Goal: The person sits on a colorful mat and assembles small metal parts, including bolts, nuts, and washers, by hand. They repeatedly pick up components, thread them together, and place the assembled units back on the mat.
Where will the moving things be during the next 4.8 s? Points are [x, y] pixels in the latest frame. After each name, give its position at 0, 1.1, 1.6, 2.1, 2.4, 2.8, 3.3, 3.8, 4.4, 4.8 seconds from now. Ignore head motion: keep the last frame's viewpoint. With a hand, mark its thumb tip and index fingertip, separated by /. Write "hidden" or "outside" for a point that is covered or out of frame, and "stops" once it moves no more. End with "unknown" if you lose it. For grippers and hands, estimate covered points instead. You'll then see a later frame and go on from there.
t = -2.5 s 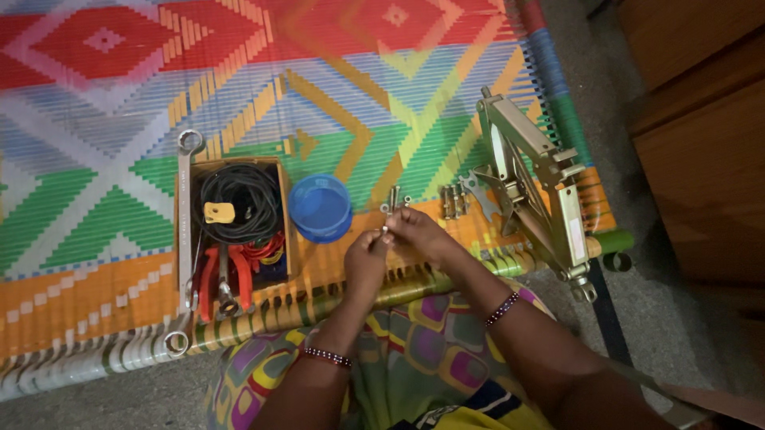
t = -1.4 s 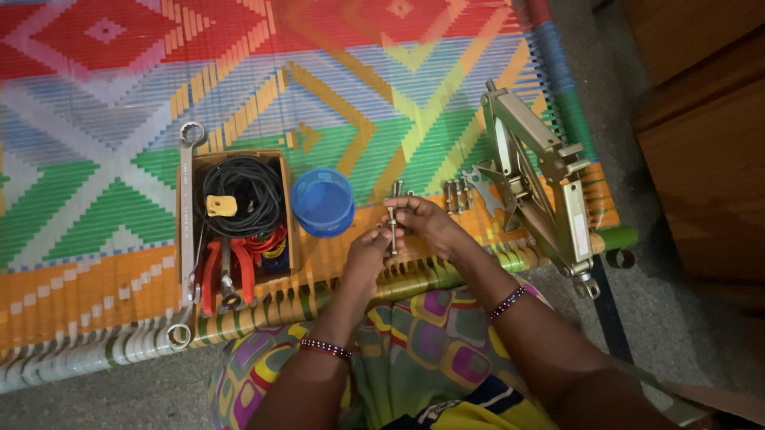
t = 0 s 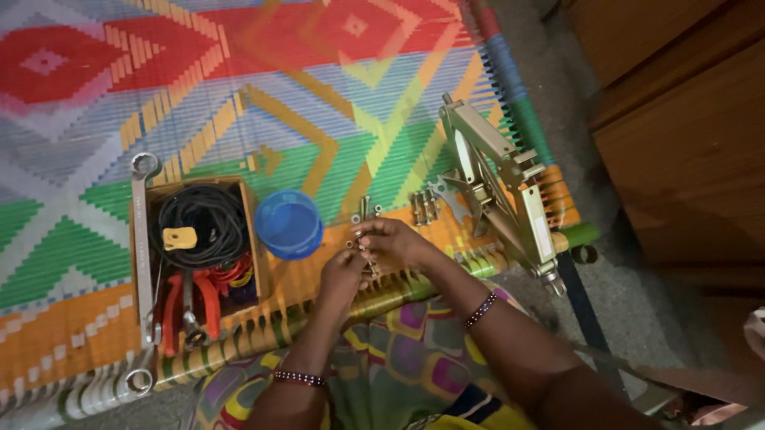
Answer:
steel bolt with nut and washer: [367, 254] [433, 189] [434, 200] [426, 205] [424, 208] [425, 212] [425, 212] [429, 214] [436, 218] [436, 218]
small bunch of loose bolts and nuts: [365, 209] [365, 209] [365, 209] [365, 209] [365, 209] [365, 209] [365, 209] [365, 209] [364, 220] [360, 244]
left hand: [366, 252]/[370, 260] [350, 246]/[357, 247] [353, 247]/[359, 247] [356, 248]/[361, 249] [355, 249]/[362, 250] [359, 251]/[363, 251] [359, 252]/[363, 252] [359, 254]/[361, 253] [357, 255]/[360, 253] [351, 256]/[349, 246]
right hand: [362, 242]/[353, 234] [433, 198]/[435, 183] [433, 206]/[441, 192] [426, 213]/[427, 196] [423, 212]/[428, 191] [433, 205]/[435, 186] [431, 208]/[429, 188] [413, 224]/[411, 198] [380, 224]/[366, 202] [373, 232]/[362, 213]

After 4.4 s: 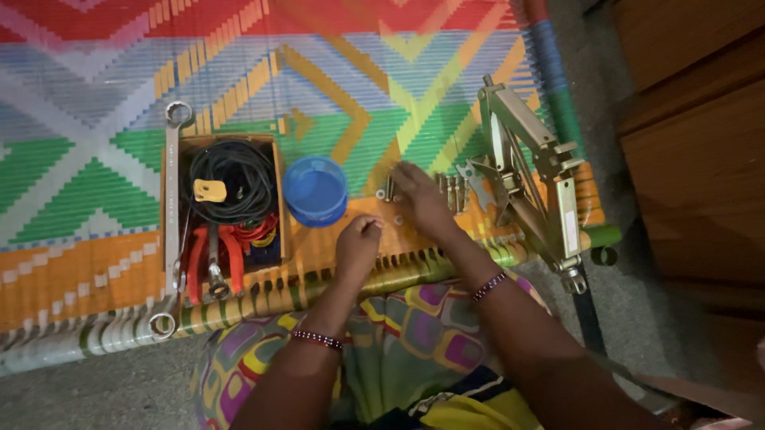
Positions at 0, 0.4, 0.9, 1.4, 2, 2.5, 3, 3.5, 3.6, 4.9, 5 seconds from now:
long brass-tinted bolt: hidden hidden hidden hidden [384, 240] [370, 224] [371, 223] [381, 225] [382, 225] [370, 225] [372, 226]
flat silver washer: [398, 220] [398, 220] [398, 220] [398, 220] hidden hidden hidden [401, 213] [399, 215] [375, 221] [375, 222]
small bunch of loose bolts and nuts: [390, 190] [383, 211] stops
left hand: [377, 225]/[381, 223] [371, 225]/[369, 216] [351, 220]/[354, 217] [359, 217]/[364, 218] [382, 231]/[389, 237] [369, 225]/[374, 222] [371, 223]/[374, 221] [380, 228]/[383, 227] [382, 227]/[384, 225] [376, 226]/[370, 223] [377, 228]/[373, 225]
right hand: [404, 197]/[393, 172] [397, 204]/[388, 183] [429, 221]/[430, 218] [425, 217]/[429, 214] [409, 239]/[402, 228] [408, 222]/[400, 211] [401, 228]/[401, 217] [410, 218]/[406, 208] [405, 221]/[400, 210] [409, 224]/[411, 218] [404, 216]/[410, 215]

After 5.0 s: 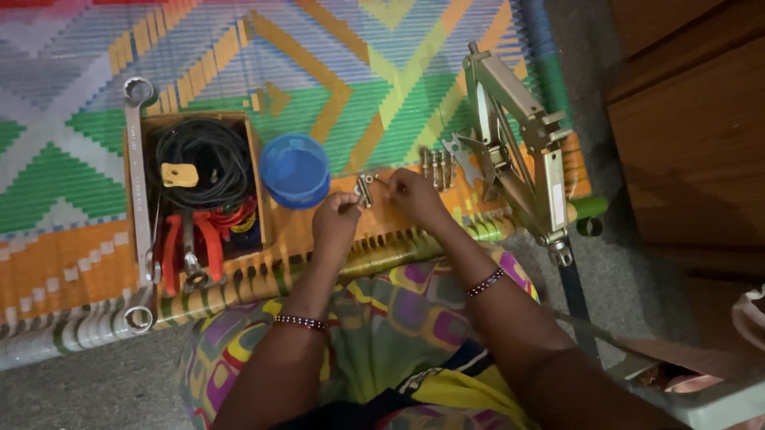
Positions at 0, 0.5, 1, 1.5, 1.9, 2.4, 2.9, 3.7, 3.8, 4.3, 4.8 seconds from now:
long brass-tinted bolt: [355, 202] [368, 203] [366, 203] [370, 200] [370, 200] [371, 200] [371, 202] stops
right hand: [388, 191]/[394, 190] [375, 195]/[377, 192] [385, 183]/[380, 177] [382, 192]/[372, 182] [382, 191]/[369, 182] [383, 190]/[371, 183] [383, 191]/[371, 181] [374, 199]/[365, 193] [377, 195]/[368, 192] stops

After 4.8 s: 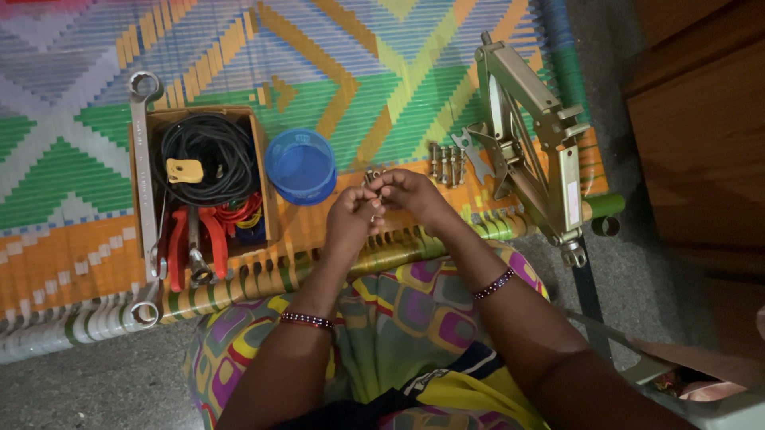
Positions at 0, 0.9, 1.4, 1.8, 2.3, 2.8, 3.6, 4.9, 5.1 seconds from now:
left hand: [374, 201]/[374, 199] [369, 197]/[368, 196] [373, 198]/[368, 196] [385, 207]/[379, 202] [371, 195]/[366, 193] [378, 201]/[369, 193] [369, 202]/[367, 198] [362, 194]/[360, 192] [361, 198]/[369, 204]

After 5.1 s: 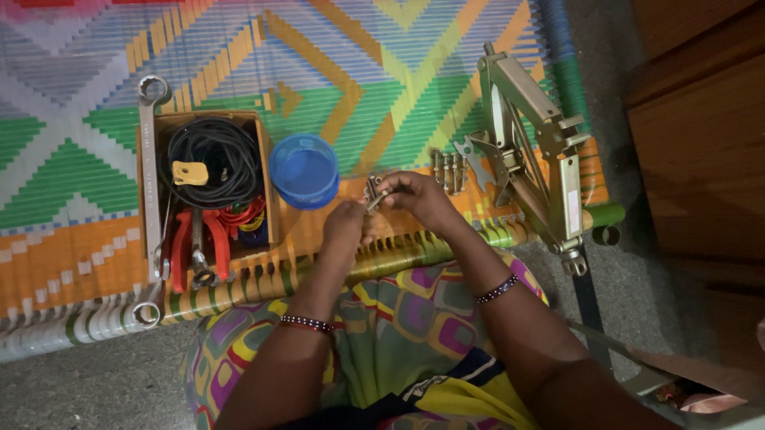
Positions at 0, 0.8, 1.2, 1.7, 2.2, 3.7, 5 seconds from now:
left hand: [362, 202]/[369, 208] [374, 202]/[375, 195] stops

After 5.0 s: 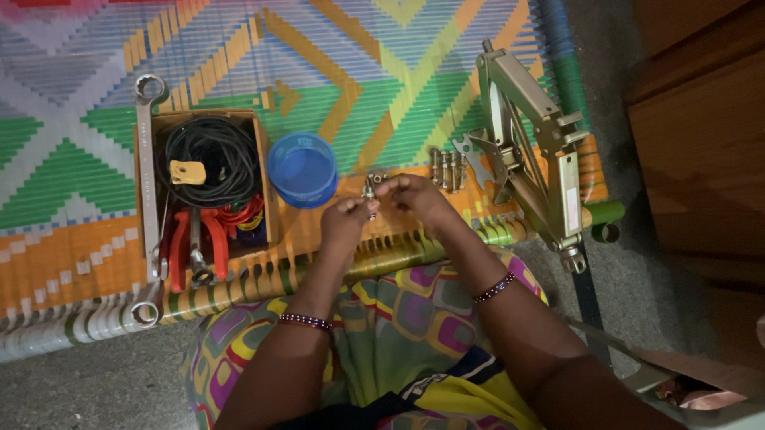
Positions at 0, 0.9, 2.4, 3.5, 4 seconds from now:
left hand: [375, 203]/[374, 207] [374, 202]/[377, 204] [378, 206]/[376, 205] [377, 205]/[376, 206] [371, 196]/[364, 195]

